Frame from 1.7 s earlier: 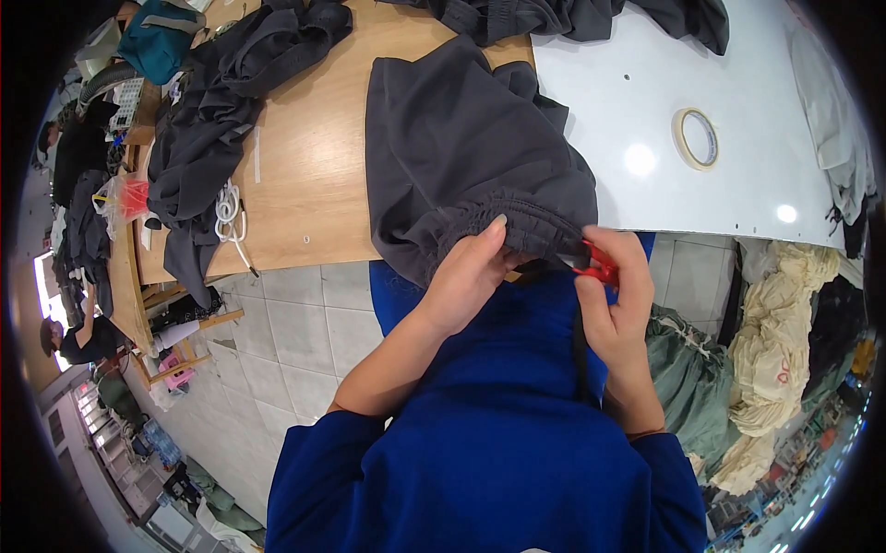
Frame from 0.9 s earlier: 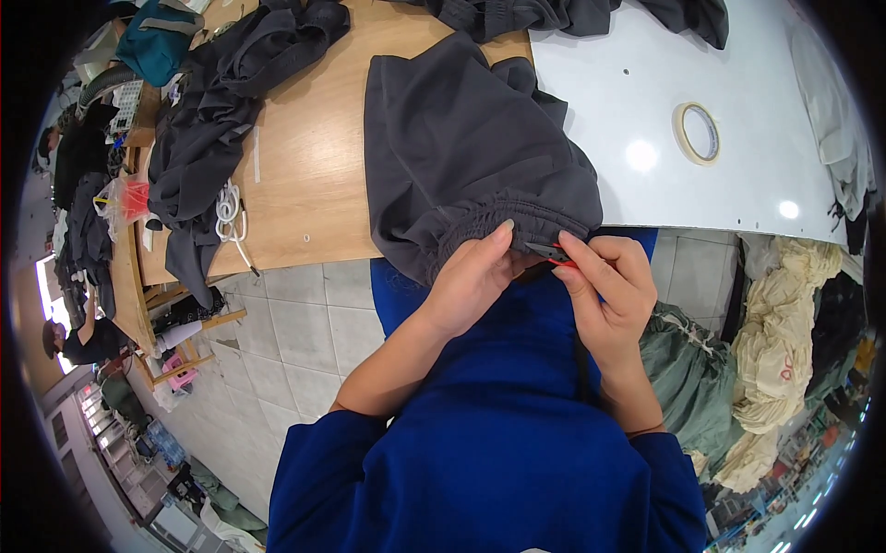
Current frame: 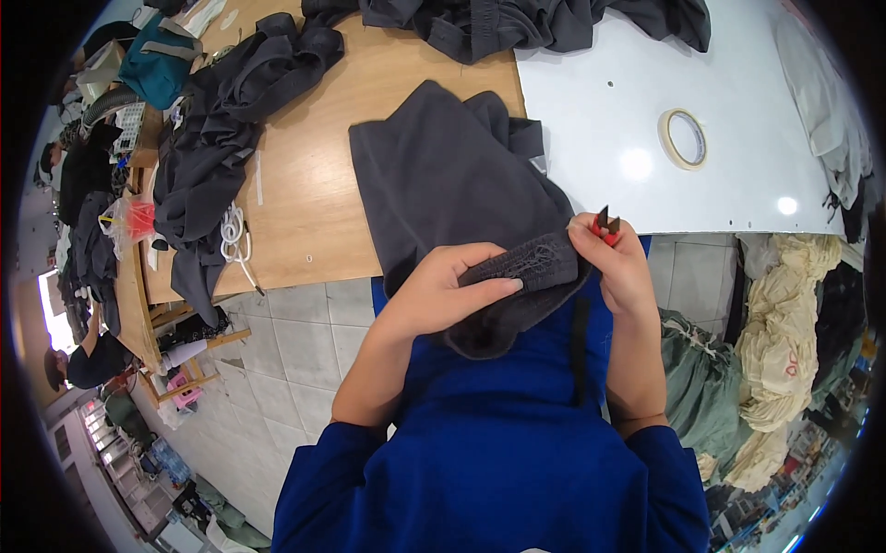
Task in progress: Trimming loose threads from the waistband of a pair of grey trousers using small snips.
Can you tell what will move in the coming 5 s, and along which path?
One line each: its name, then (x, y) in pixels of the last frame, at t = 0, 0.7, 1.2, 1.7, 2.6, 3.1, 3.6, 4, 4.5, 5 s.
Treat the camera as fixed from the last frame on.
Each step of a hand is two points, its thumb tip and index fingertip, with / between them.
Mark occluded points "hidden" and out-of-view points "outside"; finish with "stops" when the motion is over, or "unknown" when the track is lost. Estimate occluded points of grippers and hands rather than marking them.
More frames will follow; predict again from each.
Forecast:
red-handled thread snips: (605, 229) (625, 252) (637, 238) (660, 225) (569, 275) (553, 277) (549, 280) (554, 280) (561, 281) (565, 277)
left hand: (515, 290)/(520, 258) (512, 260)/(530, 261) (527, 286)/(529, 273) (508, 258)/(512, 249) (515, 264)/(525, 256) (499, 266)/(523, 270) (497, 263)/(526, 264) (492, 263)/(521, 264) (503, 270)/(520, 270) (512, 276)/(525, 274)
right hand: (565, 228)/(563, 241) (586, 223)/(585, 237) (596, 217)/(585, 237) (671, 220)/(649, 195) (551, 285)/(552, 243) (546, 291)/(538, 246) (536, 293)/(534, 249) (542, 293)/(539, 250) (553, 294)/(547, 252) (558, 293)/(555, 251)

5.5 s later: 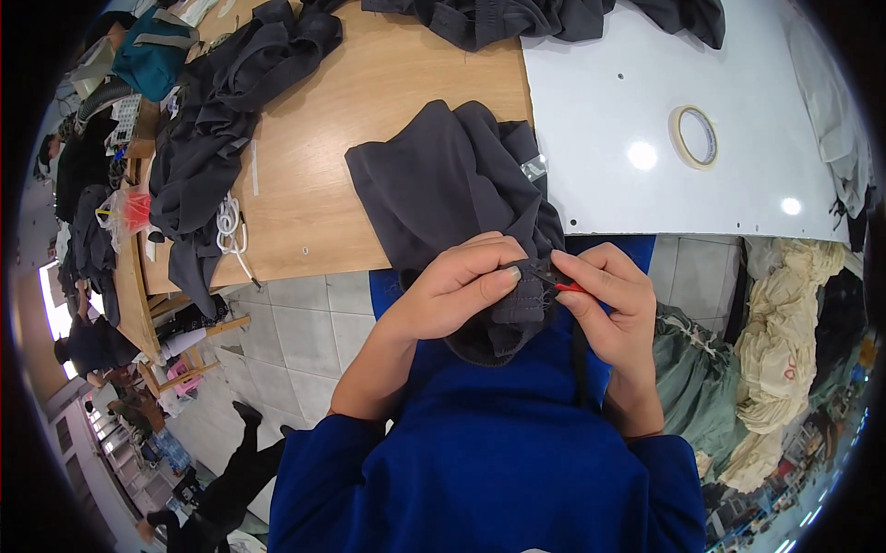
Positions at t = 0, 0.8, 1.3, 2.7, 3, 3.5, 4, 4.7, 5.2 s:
red-handled thread snips: (566, 285) (581, 286) (624, 317) hidden (559, 284) (559, 287) (559, 287) (582, 284) (630, 297)
left hand: (513, 281)/(530, 278) (514, 295)/(529, 288) (495, 283)/(514, 275) (493, 286)/(518, 281) (493, 288)/(517, 284) (495, 289)/(520, 285) (497, 291)/(521, 288) (510, 288)/(526, 284) (479, 248)/(494, 237)
right hand: (556, 299)/(555, 255) (531, 283)/(532, 252) (598, 359)/(590, 306) unknown

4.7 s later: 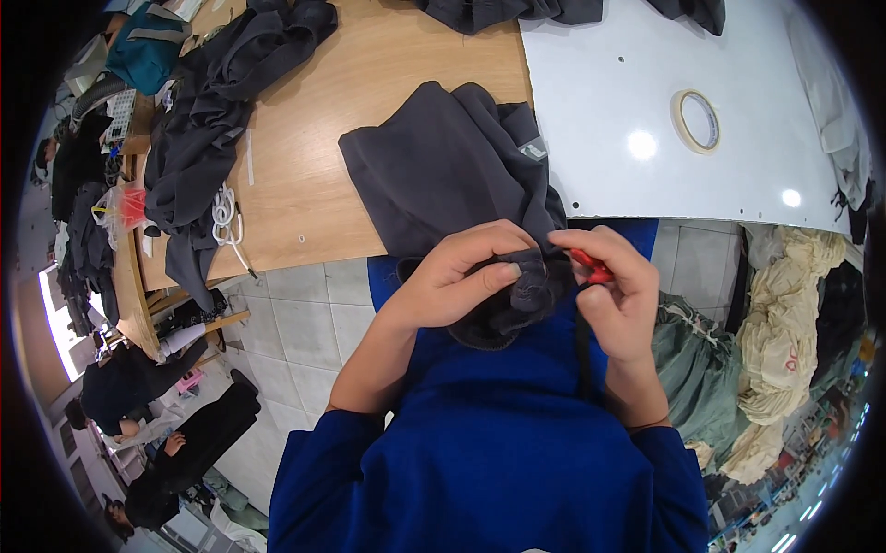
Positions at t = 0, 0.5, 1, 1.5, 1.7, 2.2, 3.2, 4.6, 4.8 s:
red-handled thread snips: (590, 267) (638, 282) (586, 255) (550, 271) (553, 269) (551, 270) (555, 279) (550, 268) (549, 270)
left hand: (515, 272)/(531, 268) (483, 231)/(497, 219) (511, 261)/(521, 247) (485, 253)/(515, 242) (491, 260)/(510, 248) (491, 262)/(516, 251) (482, 262)/(506, 251) stops
right hand: (558, 292)/(558, 243) (584, 262)/(587, 265) (539, 235)/(542, 228) (554, 284)/(549, 238) (555, 282)/(553, 237) (553, 282)/(550, 239) (545, 288)/(545, 239) (548, 280)/(544, 235) (544, 281)/(538, 237)

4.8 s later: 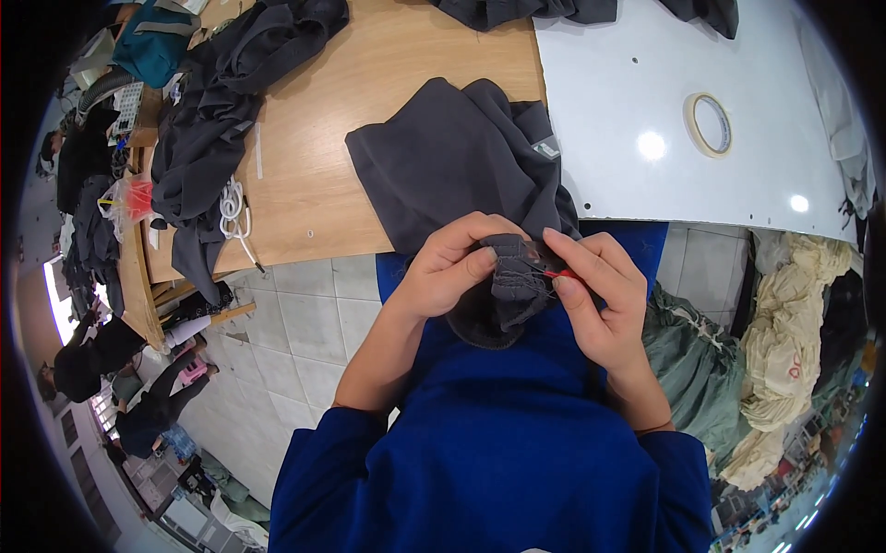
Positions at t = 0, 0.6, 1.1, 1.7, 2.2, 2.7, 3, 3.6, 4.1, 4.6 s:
red-handled thread snips: (558, 271) (562, 278) (557, 271) (563, 274) (560, 266) (560, 273) (560, 276) (570, 280) (589, 288) (556, 371)
left hand: (487, 260)/(515, 245) (487, 261)/(516, 248) (501, 260)/(524, 246) (498, 257)/(522, 242) (499, 253)/(523, 239) (496, 255)/(522, 244) (499, 255)/(525, 244) (517, 265)/(539, 252) (521, 256)/(534, 243) (489, 219)/(508, 209)
right hand: (553, 282)/(548, 237) (556, 285)/(554, 238) (555, 283)/(557, 236) (558, 283)/(558, 240) (556, 278)/(560, 242) (560, 282)/(559, 244) (555, 286)/(557, 246) (536, 284)/(545, 233) (549, 270)/(554, 246) (522, 377)/(537, 339)

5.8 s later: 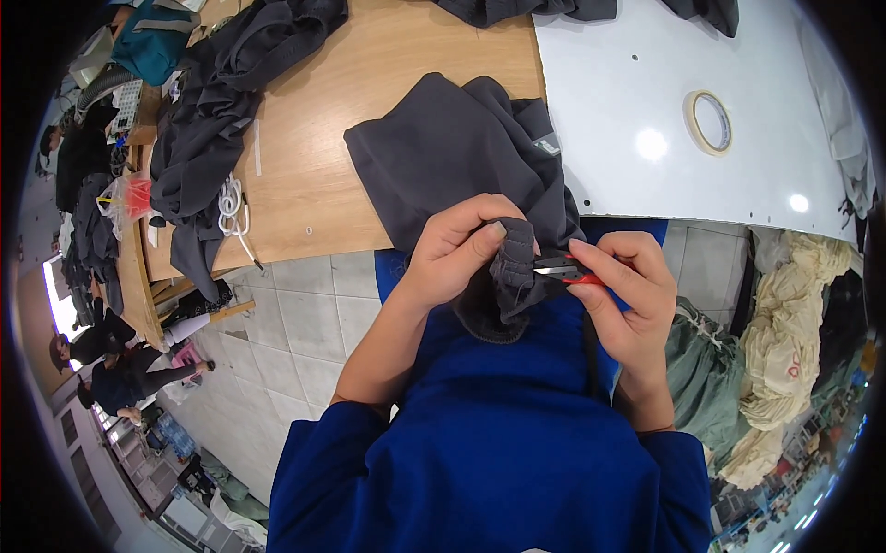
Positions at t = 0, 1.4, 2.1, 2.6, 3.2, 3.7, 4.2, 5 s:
red-handled thread snips: (574, 271) (558, 354) (576, 316) (567, 395) (579, 278) (573, 275) (579, 277) (571, 307)
left hand: (503, 230)/(525, 235) (504, 202)/(507, 192) (521, 236)/(525, 222) (527, 242)/(528, 229) (526, 246)/(532, 236) (534, 241)/(536, 234) (534, 246)/(536, 235) (530, 226)/(527, 215)
right hand: (569, 292)/(576, 249) (522, 310)/(540, 298) (552, 289)/(547, 244) (534, 381)/(544, 357) (572, 299)/(581, 248) (569, 295)/(578, 256) (575, 297)/(585, 257) (556, 273)/(569, 250)

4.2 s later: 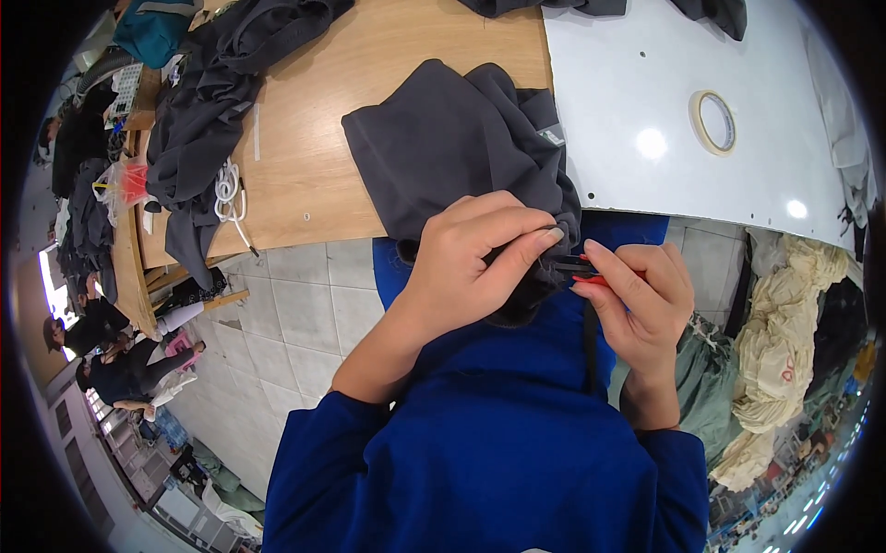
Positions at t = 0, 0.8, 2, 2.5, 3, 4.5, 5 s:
red-handled thread snips: (584, 270) (575, 300) (584, 254) (589, 261) (580, 261) (578, 263) (588, 297)
left hand: (539, 237)/(541, 226) (535, 216)/(533, 205) (512, 207)/(521, 199) (504, 208)/(521, 203) (509, 205)/(525, 204) (516, 212)/(527, 201) (537, 220)/(533, 209)
right hand: (578, 290)/(591, 249) (560, 265)/(574, 242) (572, 273)/(594, 230) (574, 285)/(599, 238) (572, 286)/(587, 242) (567, 282)/(587, 245) (546, 265)/(567, 234)

